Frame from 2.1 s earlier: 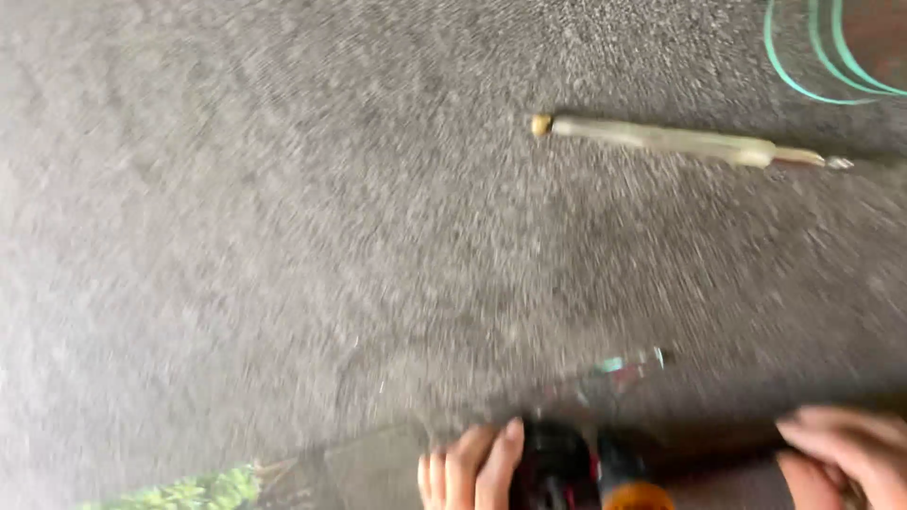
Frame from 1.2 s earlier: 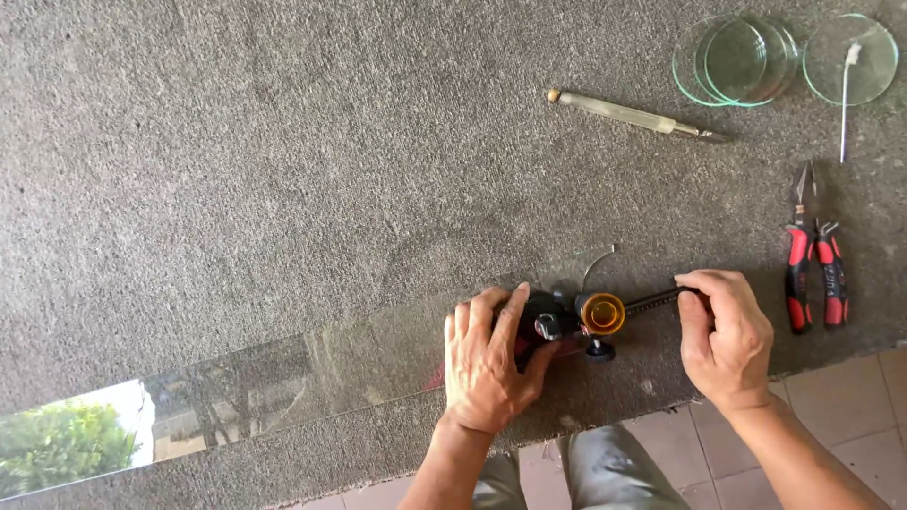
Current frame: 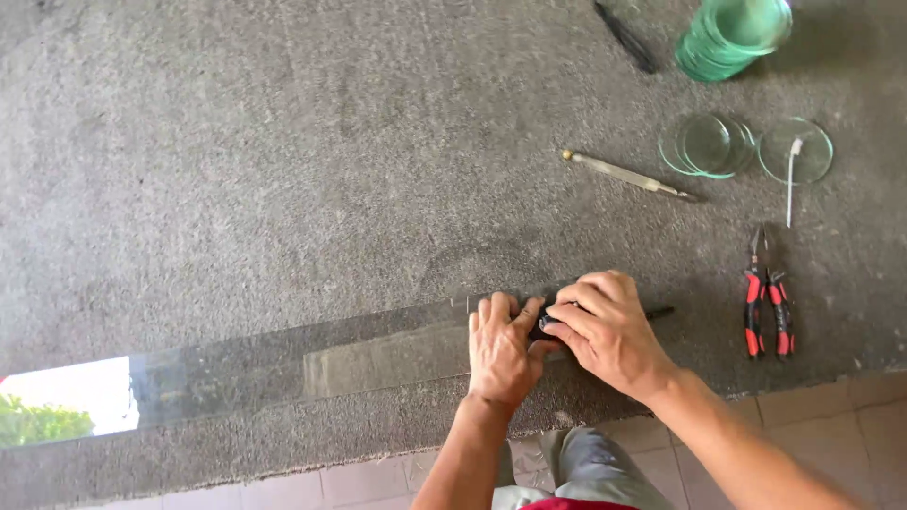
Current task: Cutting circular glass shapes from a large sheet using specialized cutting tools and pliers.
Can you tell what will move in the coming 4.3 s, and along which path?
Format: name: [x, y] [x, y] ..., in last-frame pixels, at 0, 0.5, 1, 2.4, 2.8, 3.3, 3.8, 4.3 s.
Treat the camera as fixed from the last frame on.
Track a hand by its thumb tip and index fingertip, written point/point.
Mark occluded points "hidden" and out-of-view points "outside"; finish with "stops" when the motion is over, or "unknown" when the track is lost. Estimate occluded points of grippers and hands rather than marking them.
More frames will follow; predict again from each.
white oil swab: [791, 181] [791, 181] [805, 221] [563, 340] [511, 338] [536, 377] [613, 385] [628, 278]
left hand: [553, 344]/[540, 298] [558, 344]/[540, 298] [377, 307]/[323, 283] [372, 291]/[302, 275] [375, 293]/[304, 276] [378, 292]/[308, 273] stops
right hand: [549, 332]/[553, 315] [545, 298]/[561, 303] [743, 267]/[745, 266] [587, 372]/[593, 364] [498, 364]/[494, 378] [530, 410]/[525, 424] [616, 421]/[619, 422] [661, 317]/[659, 306]

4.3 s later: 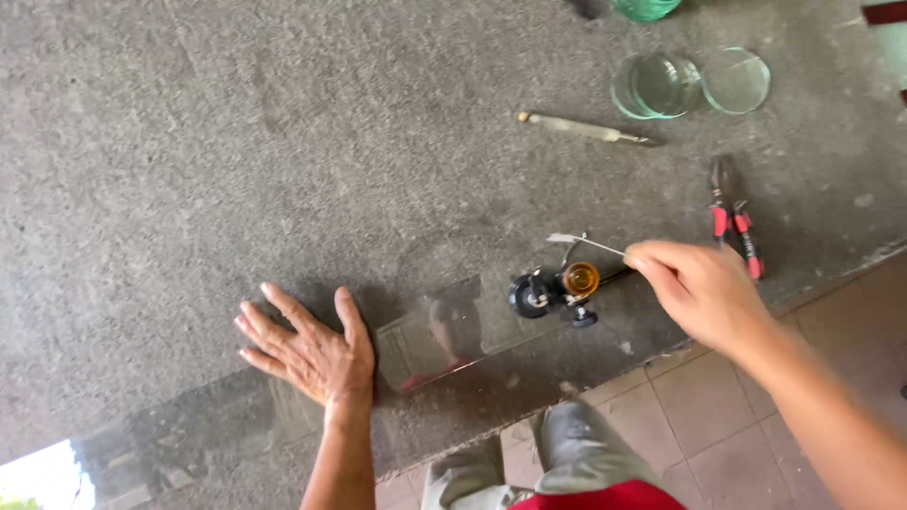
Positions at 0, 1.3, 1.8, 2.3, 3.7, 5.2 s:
black circle glass cutter with orange cap: [564, 288] [596, 262] [585, 289] [574, 317] [490, 347] [509, 343]
white oil swab: [595, 244] [734, 143] stops
right hand: [635, 276]/[630, 265] [625, 299]/[636, 283] unknown

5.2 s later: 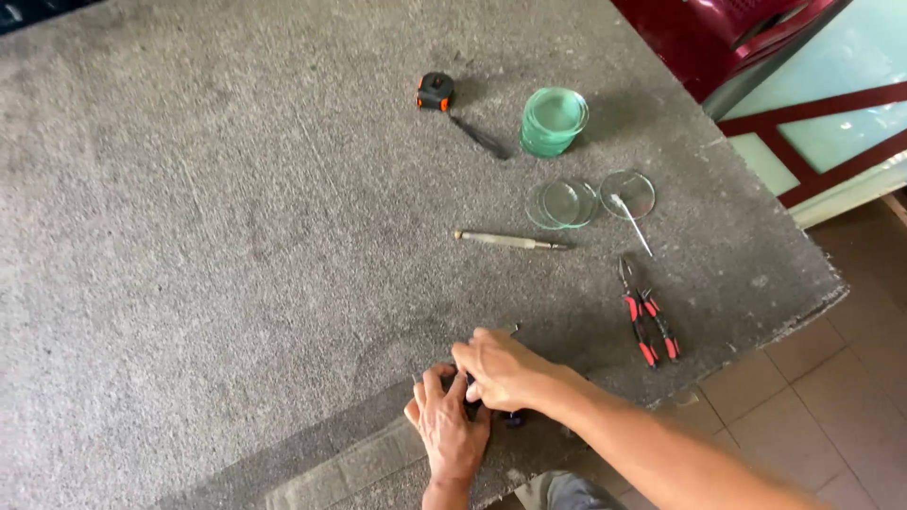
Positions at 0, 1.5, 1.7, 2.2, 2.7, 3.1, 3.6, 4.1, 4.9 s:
black circle glass cutter with orange cap: [482, 401] [350, 307] stops
pen glass cutter with brass end: [510, 241] [549, 397] [547, 395] [592, 400] [569, 430] [552, 440] [549, 438] [555, 452] [579, 373]
long glass strip: [291, 475] [291, 475] [291, 475] [291, 475] [291, 475] [291, 475] [291, 475] [291, 475] [267, 509]
left hand: [484, 406]/[469, 366] [324, 421]/[255, 421] [331, 418]/[260, 418] [329, 418]/[263, 422] [333, 421]/[267, 426] [332, 421]/[266, 427] [335, 417]/[270, 421] [332, 414]/[266, 420] [432, 450]/[442, 439]
right hand: [470, 398]/[469, 371] [570, 416]/[570, 398] [562, 409]/[561, 392] [551, 408]/[541, 401] [526, 424]/[526, 420] [510, 436]/[508, 429] [508, 427]/[517, 427] [514, 440]/[527, 441] [552, 365]/[546, 366]

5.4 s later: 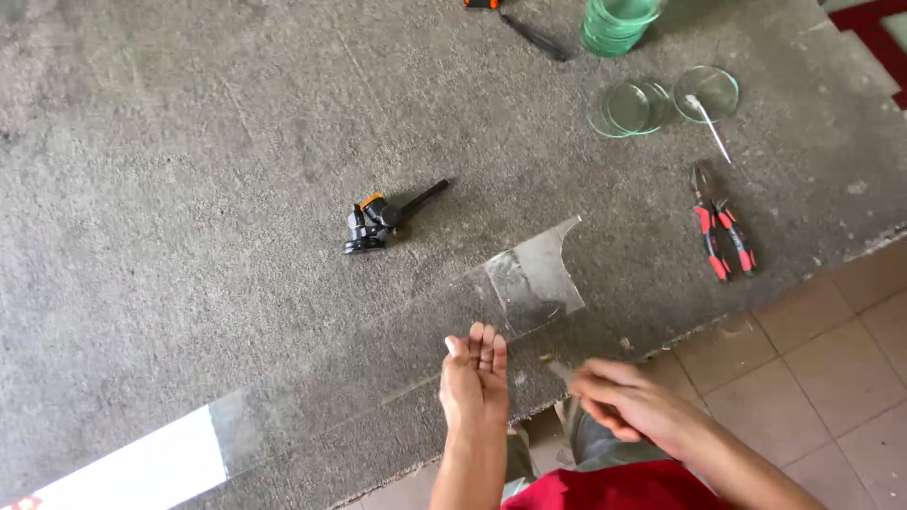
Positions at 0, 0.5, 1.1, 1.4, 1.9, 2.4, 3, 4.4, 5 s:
pen glass cutter with brass end: [590, 390] [564, 380] [559, 358] [558, 362] [597, 395] [604, 281] [576, 223] stops
red and black pliers: [716, 221] [716, 221] [716, 221] [716, 221] [716, 221] [716, 221] [684, 258] [667, 445] [660, 461]
long glass strip: [291, 407] [303, 398] [337, 382] [334, 387] [293, 407] [475, 352] stops
clear glass disc: hidden hidden [539, 312] [544, 312] [564, 351] [519, 358] [523, 340] [605, 347] [602, 351]
left hand: [448, 343]/[470, 337] [451, 349]/[471, 344] [455, 356]/[477, 353] [458, 359]/[478, 354] [460, 359]/[473, 361] [508, 358]/[509, 359] [521, 351]/[519, 354] [609, 366]/[587, 319] [603, 353]/[595, 324]
right hand: [586, 372]/[581, 391] [557, 362]/[547, 377] [534, 330]/[548, 356] [538, 335]/[553, 363] [571, 383]/[599, 401] [613, 271]/[614, 267] [672, 290]/[698, 276] [636, 465]/[640, 464] [631, 492]/[632, 481]

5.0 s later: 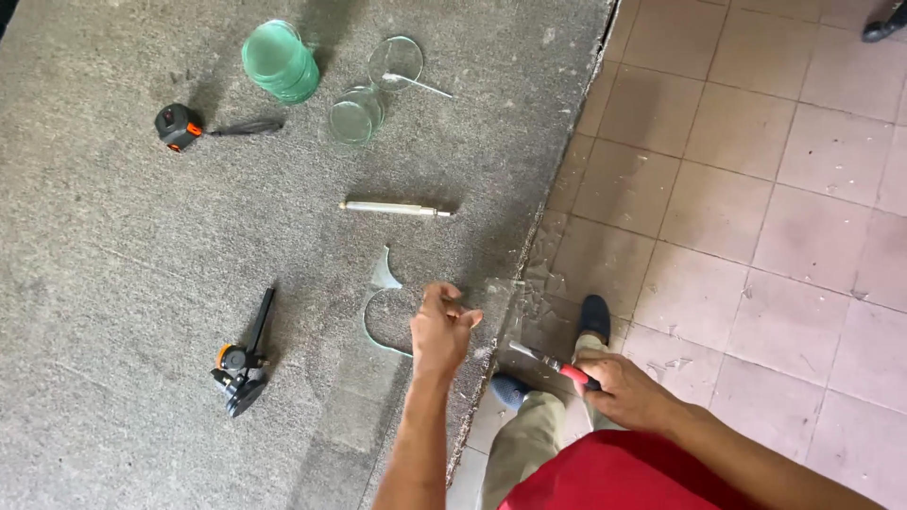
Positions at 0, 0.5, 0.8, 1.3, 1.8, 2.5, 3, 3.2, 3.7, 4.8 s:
black circle glass cutter with orange cap: [244, 363] [244, 363] [244, 363] [244, 363] [244, 363] [244, 363] [244, 363] [244, 363] [244, 363] [365, 273]
red and black pliers: [567, 370] [570, 357] [570, 361] [622, 366] [608, 323] [487, 165] [461, 118] [465, 121] [452, 100] hidden
clear glass disc: [479, 306] [475, 322] [479, 328] [470, 313] [427, 289] [317, 112] [311, 61] [321, 56] [284, 56] [284, 56]
small pile of glass discs: [354, 118] [354, 118] [354, 118] [354, 118] [354, 118] [354, 118] [325, 71] [336, 65] [317, 44] [317, 44]
left hand: [476, 310]/[453, 293] [472, 320]/[438, 276] [478, 321]/[437, 279] [468, 315]/[438, 286] [407, 300]/[408, 296] [307, 129]/[306, 128] [359, 62]/[267, 54] [357, 54]/[293, 57] [284, 349]/[234, 383] [342, 317]/[290, 341]
right hand: [587, 396]/[583, 385] [605, 378]/[580, 372] [592, 377]/[591, 369] [651, 388]/[652, 392] [629, 348]/[614, 339] [516, 190]/[508, 167] [487, 142]/[482, 119] [486, 138]/[482, 116] [442, 121]/[437, 108] [348, 304]/[339, 283]

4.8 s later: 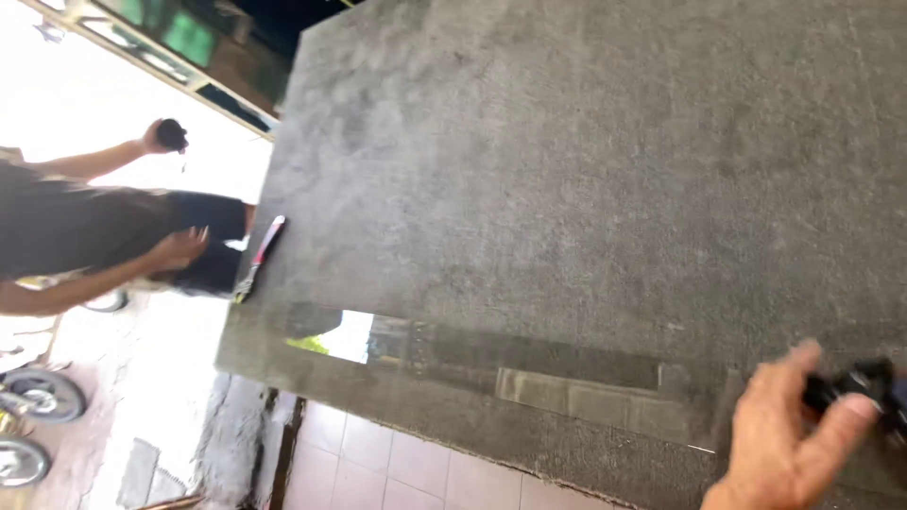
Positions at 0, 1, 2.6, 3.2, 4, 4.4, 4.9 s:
black circle glass cutter with orange cap: [857, 394] [802, 423] [770, 433] [817, 394] [804, 402] [791, 416] [751, 410]
left hand: [798, 392]/[751, 346] [763, 434]/[764, 364] [700, 411]/[704, 392] [799, 411]/[767, 335] [788, 420]/[794, 377] [804, 436]/[793, 395] [726, 431]/[717, 400]
right hand: [843, 409]/[819, 361] outside outside outside [824, 406]/[845, 379] [799, 410]/[809, 401] [722, 363]/[749, 373]

